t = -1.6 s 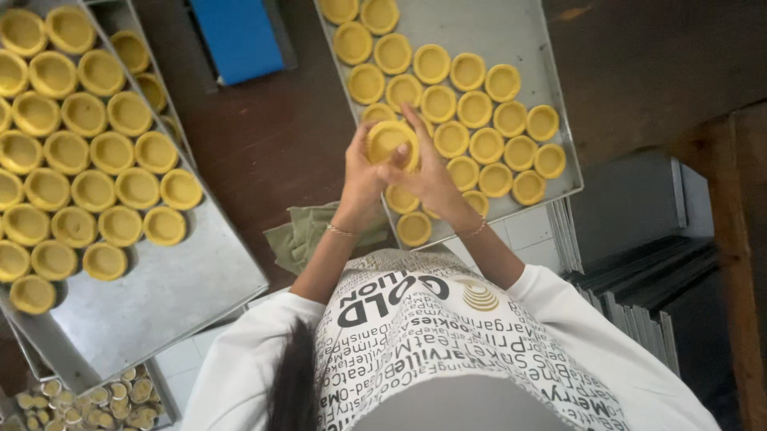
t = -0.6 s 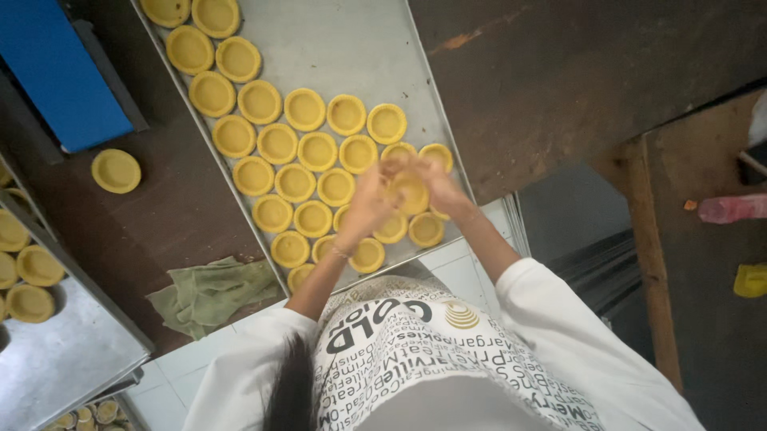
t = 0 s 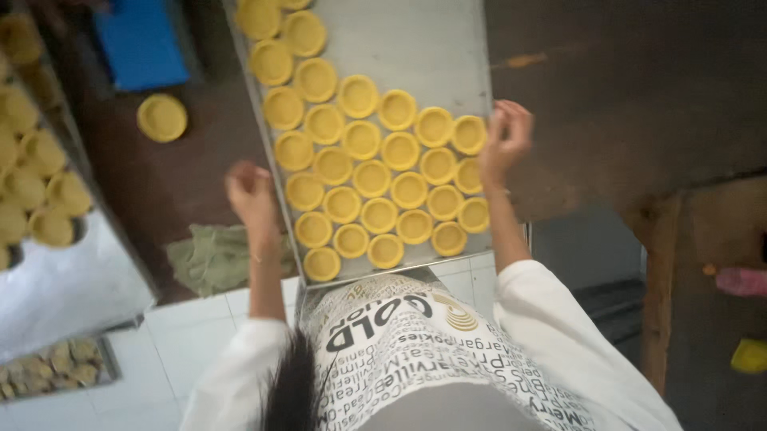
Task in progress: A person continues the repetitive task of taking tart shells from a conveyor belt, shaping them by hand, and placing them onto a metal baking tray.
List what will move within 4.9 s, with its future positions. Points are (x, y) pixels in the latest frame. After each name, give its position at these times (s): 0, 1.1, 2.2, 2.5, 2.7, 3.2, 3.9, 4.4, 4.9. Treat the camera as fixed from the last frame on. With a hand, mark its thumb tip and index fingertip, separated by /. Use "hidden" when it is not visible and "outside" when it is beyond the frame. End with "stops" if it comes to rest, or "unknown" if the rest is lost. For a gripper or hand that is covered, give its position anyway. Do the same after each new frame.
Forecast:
yellow tart shell: (162, 117) (197, 250) (347, 107) (347, 47) (348, 55) stops
yellow tart shell: hidden hidden (8, 50) (8, 50) (8, 50) (54, 205) outside (82, 293) (231, 210)
left hand: (260, 176)/(247, 168) (204, 250)/(193, 219) (270, 174)/(258, 157) (232, 206)/(232, 196) (192, 183)/(178, 181) (186, 157)/(165, 139) (206, 234)/(192, 204) (270, 235)/(273, 199) (320, 182)/(321, 157)
right hand: (502, 118)/(499, 111) (144, 226)/(188, 167) (357, 90)/(356, 89) (336, 22)/(345, 17) (309, 92)/(322, 62) (208, 247)/(200, 216) (171, 243)/(205, 188) (229, 243)/(261, 180) (342, 171)/(338, 154)

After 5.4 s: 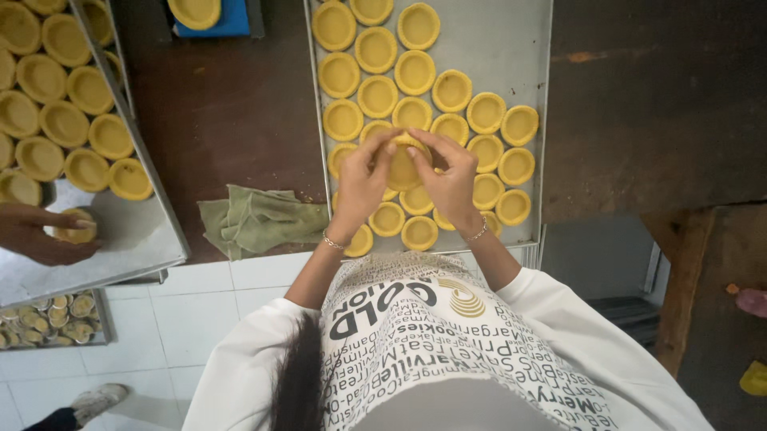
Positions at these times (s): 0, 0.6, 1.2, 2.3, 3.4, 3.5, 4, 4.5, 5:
yellow tart shell: (404, 162) (358, 177) (378, 196) (396, 202) (463, 46) (460, 39) (461, 46) stops
yellow tart shell: hidden hidden hidden hidden (211, 47) (211, 47) (263, 144) (260, 223) (332, 204)
left hand: (392, 154)/(403, 139) (371, 171)/(359, 146) (373, 190)/(380, 165) (414, 216)/(408, 175) (252, 135)/(240, 128) (228, 100)/(197, 98) (259, 151)/(256, 139) (278, 232)/(285, 199) (352, 219)/(358, 183)
right hand: (410, 157)/(412, 139) (378, 175)/(378, 149) (381, 181)/(382, 173) (366, 221)/(371, 161) (492, 5)/(476, 13) (455, 33)/(464, 22) (303, 169)/(306, 148) (217, 210)/(205, 145) (331, 155)/(284, 118)

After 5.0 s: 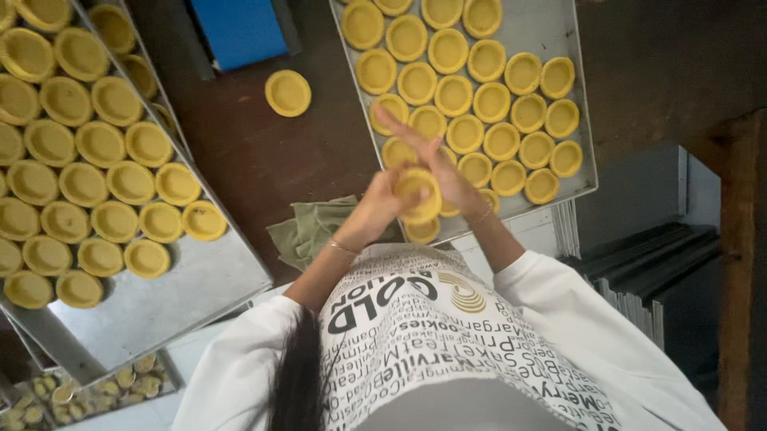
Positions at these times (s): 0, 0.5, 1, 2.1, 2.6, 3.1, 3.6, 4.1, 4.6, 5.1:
yellow tart shell: (416, 195) (480, 137) (514, 86) (517, 31) stops
yellow tart shell: hidden outside outside (344, 224) (375, 219) (464, 154) (526, 95) (507, 57) (511, 76) (505, 104)
left hand: (438, 204)/(434, 170) (504, 139)/(475, 116) (409, 111)/(389, 94) (370, 210)/(361, 181) (399, 213)/(390, 179) (457, 169)/(443, 137) (515, 121)/(503, 95) (491, 85)/(474, 64) (494, 79)/(493, 60) (504, 108)/(482, 89)
right hand: (442, 142)/(373, 120) (536, 67)/(465, 66) (540, 53)/(510, 67) (366, 168)/(331, 139) (404, 175)/(350, 141) (492, 111)/(428, 96) (553, 46)/(489, 53) (519, 72)/(510, 51) (531, 73)/(509, 64) (564, 75)/(522, 68)

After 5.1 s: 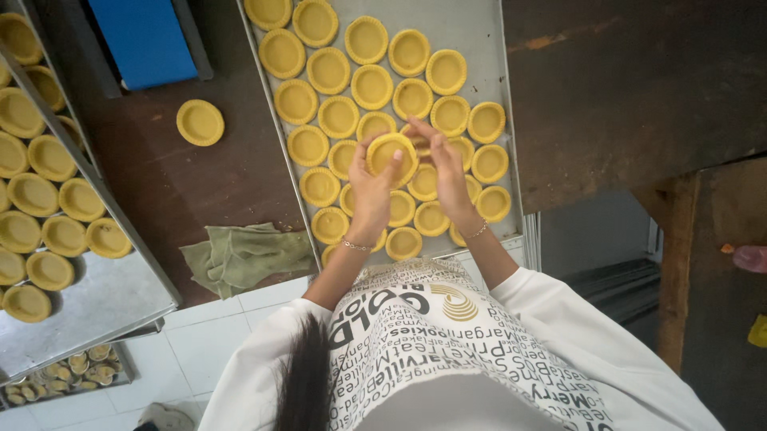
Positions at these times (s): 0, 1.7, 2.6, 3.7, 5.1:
yellow tart shell: (200, 122) (200, 122) (257, 182) (352, 195) outside
yellow tart shell: (391, 159) (481, 82) stops
left hand: (400, 159)/(381, 137) outside (226, 198)/(227, 185) (351, 204)/(336, 176) (266, 201)/(261, 190)
right hand: (437, 141)/(410, 125) (473, 102)/(471, 89) (177, 286)/(175, 258) (363, 171)/(331, 140) (329, 58)/(328, 30)

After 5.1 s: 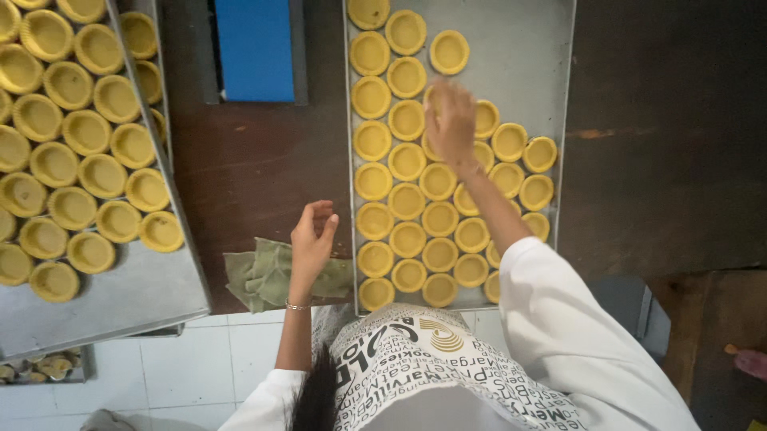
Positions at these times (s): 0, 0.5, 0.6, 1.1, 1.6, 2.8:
left hand: (333, 222)/(330, 211) (287, 253)/(276, 216) (304, 286)/(300, 237) (295, 282)/(300, 238) (298, 282)/(297, 239) (236, 108)/(239, 120)
right hand: (425, 108)/(430, 85) (356, 181)/(370, 156) (334, 217)/(341, 194) (267, 281)/(273, 252) (261, 290)/(270, 260) (282, 281)/(287, 259)

